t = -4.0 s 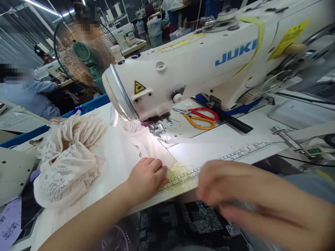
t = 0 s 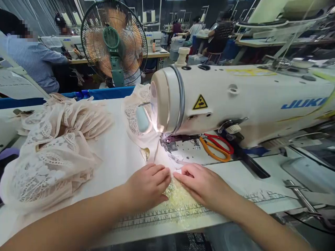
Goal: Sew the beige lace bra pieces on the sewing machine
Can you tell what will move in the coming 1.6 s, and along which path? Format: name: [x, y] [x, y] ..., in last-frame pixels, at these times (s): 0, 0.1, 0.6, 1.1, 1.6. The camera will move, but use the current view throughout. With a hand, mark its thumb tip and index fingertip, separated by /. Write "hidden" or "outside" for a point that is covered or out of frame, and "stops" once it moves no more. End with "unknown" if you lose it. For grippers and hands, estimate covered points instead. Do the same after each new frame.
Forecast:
beige lace bra piece: [139, 132] [139, 132] [138, 132] [134, 123] [134, 120]
left hand: [168, 199]/[172, 180] [168, 198]/[172, 178] [168, 192]/[169, 174] [162, 180]/[165, 165] [160, 175]/[164, 161]
right hand: [185, 182]/[175, 177] [185, 182]/[176, 178] [179, 180]/[172, 171] [172, 175]/[167, 161] [171, 174]/[167, 159]

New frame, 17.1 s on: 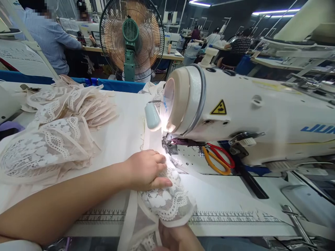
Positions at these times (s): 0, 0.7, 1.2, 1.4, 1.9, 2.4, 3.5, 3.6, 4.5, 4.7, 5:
beige lace bra piece: [157, 202] [145, 190] [144, 185] [143, 184] [132, 191] [130, 190] [128, 168] [128, 168] [134, 161] [140, 166] [149, 170]
left hand: [171, 185]/[165, 171] [172, 175]/[164, 160] [169, 176]/[160, 154] [162, 176]/[158, 151] [156, 183]/[163, 181] [159, 179]/[166, 179] [157, 155]/[161, 154] [157, 154]/[161, 153] [143, 171]/[142, 175] [158, 152]/[149, 157] [151, 144]/[150, 142]
right hand: outside/[142, 206] [143, 213]/[133, 176] [143, 203]/[135, 172] [143, 209]/[135, 175] [182, 177]/[174, 174] [182, 180]/[172, 179] [179, 165]/[167, 159] [179, 166]/[167, 159] [174, 201]/[165, 196] [146, 217]/[143, 192] [158, 183]/[164, 199]

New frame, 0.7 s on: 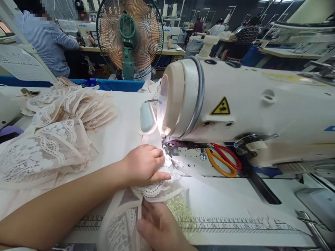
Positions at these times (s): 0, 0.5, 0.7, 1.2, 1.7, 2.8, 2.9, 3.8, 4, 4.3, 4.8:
beige lace bra piece: [142, 195] [143, 189] [141, 188] [131, 195] [129, 194] [126, 171] [126, 171] [131, 164] [138, 170] [148, 172] [150, 171]
left hand: [171, 178]/[164, 162] [169, 179]/[160, 155] [162, 178]/[158, 152] [155, 187]/[163, 184] [159, 183]/[166, 182] [156, 157]/[161, 155] [156, 156]/[161, 155] [141, 174]/[140, 179] [157, 154]/[147, 160] [150, 145]/[149, 143] [153, 158]/[156, 157]
right hand: [138, 223]/[131, 181] [138, 211]/[133, 176] [139, 218]/[133, 179] [184, 180]/[175, 177] [184, 183]/[173, 182] [180, 167]/[168, 160] [180, 168]/[168, 161] [174, 207]/[164, 202] [145, 224]/[141, 197] [157, 187]/[164, 204] [161, 188]/[169, 203]

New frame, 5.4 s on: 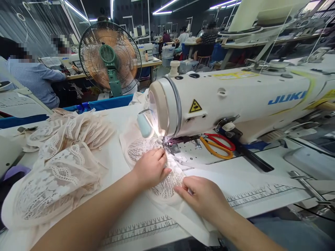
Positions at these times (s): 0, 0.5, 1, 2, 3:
beige lace bra piece: [161, 178] [161, 174] [161, 171] [156, 159] [157, 152]
left hand: [170, 169]/[167, 157] [164, 160]/[164, 154] [165, 188]/[163, 160] [152, 176]/[160, 167] [167, 185]/[166, 167]
right hand: [178, 185]/[191, 196] [176, 179]/[184, 188] [188, 184]/[179, 179] [176, 176]/[168, 161] [206, 187]/[186, 186]

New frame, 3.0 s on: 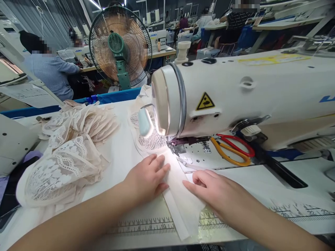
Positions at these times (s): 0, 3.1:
beige lace bra piece: [160, 150] [155, 135]
left hand: [167, 185]/[168, 166] [181, 173]/[182, 161]
right hand: [211, 193]/[188, 188] [185, 175]/[185, 168]

